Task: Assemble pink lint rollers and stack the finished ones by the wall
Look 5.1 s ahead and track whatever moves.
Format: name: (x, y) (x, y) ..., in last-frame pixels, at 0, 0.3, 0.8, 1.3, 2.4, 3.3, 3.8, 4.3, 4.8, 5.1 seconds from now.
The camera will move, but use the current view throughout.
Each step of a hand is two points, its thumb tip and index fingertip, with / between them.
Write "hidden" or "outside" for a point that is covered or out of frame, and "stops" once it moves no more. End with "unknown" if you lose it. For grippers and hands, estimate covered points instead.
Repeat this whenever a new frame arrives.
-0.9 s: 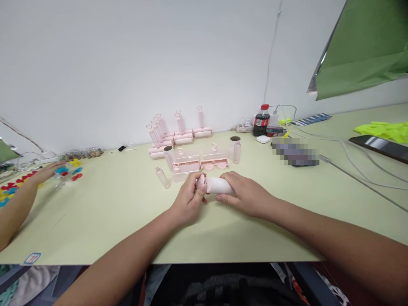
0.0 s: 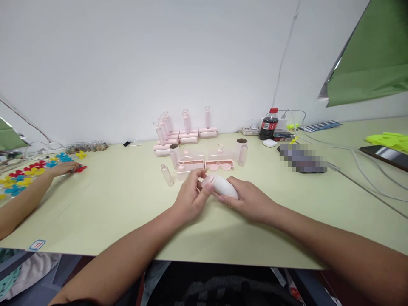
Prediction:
pink lint roller head with white roll: (221, 186) (228, 179) (237, 173) (233, 182) (230, 188) (256, 200) (273, 176) (279, 182) (282, 186) (291, 199)
translucent pink handle: (168, 175) (166, 174) (165, 172) (218, 193) (210, 192) (226, 197) (235, 184) (239, 184) (241, 191) (243, 198)
pink heart-loop handle cap: (186, 153) (186, 153) (186, 153) (186, 153) (186, 153) (186, 153) (186, 153) (212, 187) (215, 196) (214, 199)
left hand: (210, 184)/(207, 174) (167, 165)/(158, 149) (170, 174)/(164, 178) (220, 199)/(216, 202) (216, 194)/(208, 203) (217, 183)/(212, 181) (185, 166)/(184, 169) (217, 186)/(216, 192) (219, 192)/(212, 205) (218, 194)/(210, 207)
right hand: (219, 197)/(227, 194) (226, 180)/(228, 184) (237, 169)/(230, 177) (230, 178)/(228, 182) (223, 184)/(225, 186) (218, 207)/(209, 204) (227, 182)/(226, 183) (230, 184)/(224, 182) (230, 195)/(222, 192) (231, 205)/(221, 200)

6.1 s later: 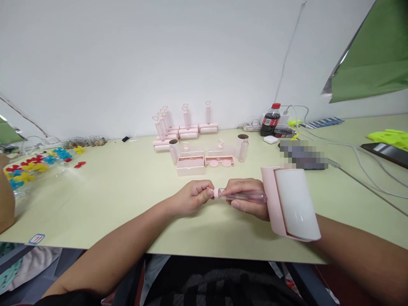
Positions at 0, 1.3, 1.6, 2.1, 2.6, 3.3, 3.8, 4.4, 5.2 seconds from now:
pink lint roller head with white roll: (291, 204) (213, 175) (212, 174) (215, 172) (224, 163) (191, 134) (189, 139) stops
translucent pink handle: (243, 196) (236, 199) (236, 199) (234, 196) (243, 180) (185, 123) stops
pink heart-loop handle cap: (214, 193) (256, 216) (256, 216) (253, 217) (260, 192) (184, 110) stops
clear roller cover: (191, 170) (194, 161) (201, 162) (211, 166) (223, 159) hidden hidden hidden hidden
white adhesive roll: (174, 150) (174, 150) (174, 150) (174, 150) (174, 150) (174, 150) (174, 150) (170, 117) (233, 178)
left hand: (217, 191)/(211, 200) (195, 165)/(197, 157) (198, 170)/(201, 159) (203, 173)/(203, 158) (241, 185)/(247, 178) (188, 117)/(186, 115) (183, 130)/(176, 128) (177, 122)/(169, 116) (210, 179)/(201, 165)
right hand: (233, 206)/(219, 199) (220, 190)/(220, 191) (220, 189)/(220, 191) (218, 185)/(223, 191) (233, 170)/(223, 185) (220, 186)/(218, 188) (218, 189)/(217, 191) (218, 187)/(217, 189) (222, 180)/(225, 180)

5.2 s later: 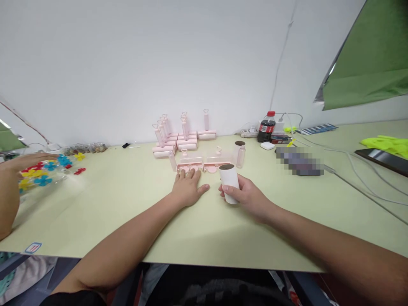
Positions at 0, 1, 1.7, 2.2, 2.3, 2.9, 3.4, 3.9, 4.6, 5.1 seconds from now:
white adhesive roll: (229, 184) (225, 187) (223, 192) (222, 191) (222, 192) (225, 193) (225, 192) (227, 192) (231, 186) (234, 182)
round pink end cap: hidden (196, 174) (211, 182) (213, 182) (214, 182) (217, 179) (217, 178) (220, 174) (228, 169) hidden
round pink end cap: (184, 171) (184, 171) (184, 171) (184, 171) (184, 171) hidden hidden (184, 176) (198, 180) (205, 178)
left hand: (208, 185)/(200, 171) (202, 182)/(206, 178) (211, 185)/(209, 182) (215, 191)/(216, 177) (216, 194)/(213, 168) (205, 190)/(206, 165) (204, 187)/(207, 167) (197, 188)/(194, 190) (205, 186)/(199, 189) (209, 182)/(210, 181)
right hand: (220, 185)/(223, 186) (218, 195)/(223, 190) (217, 203)/(218, 196) (217, 203)/(215, 194) (217, 201)/(216, 194) (217, 198)/(219, 193) (216, 199)/(220, 194) (218, 192)/(225, 193) (222, 183)/(230, 187) (230, 173)/(236, 163)

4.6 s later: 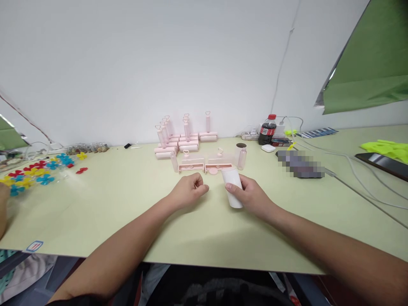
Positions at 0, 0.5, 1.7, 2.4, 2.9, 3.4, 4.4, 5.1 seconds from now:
white adhesive roll: (233, 188) (236, 184) (226, 194) (232, 192) (230, 196) (227, 195) (226, 192) (226, 197)
round pink end cap: (200, 182) (207, 180) (212, 183) (220, 179) (219, 181) (216, 183) (217, 180) hidden
pink roller frame: (191, 167) (191, 167) (191, 167) (191, 167) (193, 170) (195, 189) (195, 182) (213, 198)
left hand: (207, 188)/(201, 191) (211, 184)/(212, 183) (213, 190)/(214, 180) (198, 178)/(198, 169) (190, 174)/(188, 170) (189, 177)/(187, 181) (197, 176)/(197, 168) (215, 185)/(216, 176)
right hand: (224, 185)/(231, 189) (232, 175)/(238, 166) (223, 199)/(218, 189) (225, 188)/(222, 174) (224, 188)/(220, 176) (222, 197)/(216, 180) (222, 195)/(217, 180) (221, 196)/(217, 183)

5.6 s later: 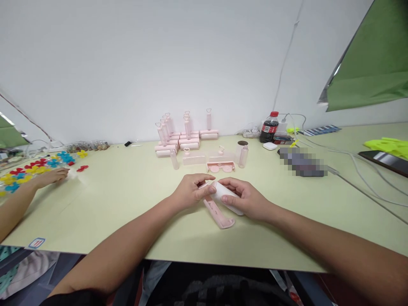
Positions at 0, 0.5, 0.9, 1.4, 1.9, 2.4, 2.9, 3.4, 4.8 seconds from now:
white adhesive roll: (227, 196) (223, 199) (220, 184) (216, 174) (219, 186) (214, 201) (213, 205) (216, 193) (236, 196)
pink roller frame: (217, 211) (229, 218) (221, 199) (219, 186) (227, 195) (220, 214) (220, 221) (226, 202) (225, 200)
left hand: (217, 188)/(215, 181) (228, 217)/(223, 189) (213, 183)/(209, 182) (214, 182)/(204, 177) (224, 200)/(222, 176) (222, 210)/(224, 188) (219, 220)/(227, 193) (220, 209)/(226, 178) (196, 163)/(190, 156)
right hand: (220, 198)/(214, 188) (220, 206)/(217, 196) (239, 174)/(228, 175) (227, 184)/(225, 165) (236, 185)/(224, 173) (230, 196)/(220, 193) (232, 202)/(225, 191) (225, 198)/(225, 191) (225, 193)/(222, 193)

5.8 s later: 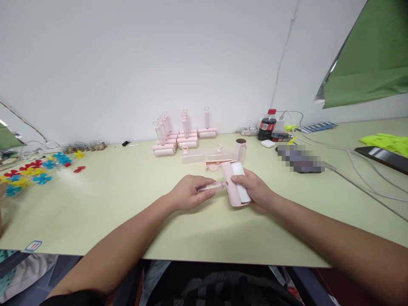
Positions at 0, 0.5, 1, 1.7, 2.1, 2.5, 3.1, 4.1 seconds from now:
white adhesive roll: (240, 182) (238, 188) (239, 188) (234, 158) (251, 150) (280, 163) (287, 169) (289, 179)
pink roller frame: (230, 184) (227, 191) (229, 190) (235, 169) (249, 162) (265, 169) (268, 175) (270, 185)
translucent pink handle: (212, 186) (210, 193) (212, 193) (226, 187) (231, 177) (241, 175) (241, 180) (240, 189)
pink heart-loop handle cap: (185, 151) (185, 151) (185, 151) (185, 151) (185, 150) (215, 186) (215, 185) (213, 196)
left hand: (215, 193)/(218, 189) (217, 197)/(206, 202) (219, 196)/(216, 200) (223, 181)/(219, 184) (186, 149)/(186, 148) (219, 185)/(212, 187) (219, 187)/(215, 195) (219, 196)/(216, 208)
right hand: (229, 177)/(229, 175) (226, 182)/(225, 180) (228, 183)/(228, 177) (229, 176)/(224, 177) (234, 170)/(227, 173) (234, 175)/(235, 171) (234, 180)/(232, 177) (227, 193)/(222, 194)

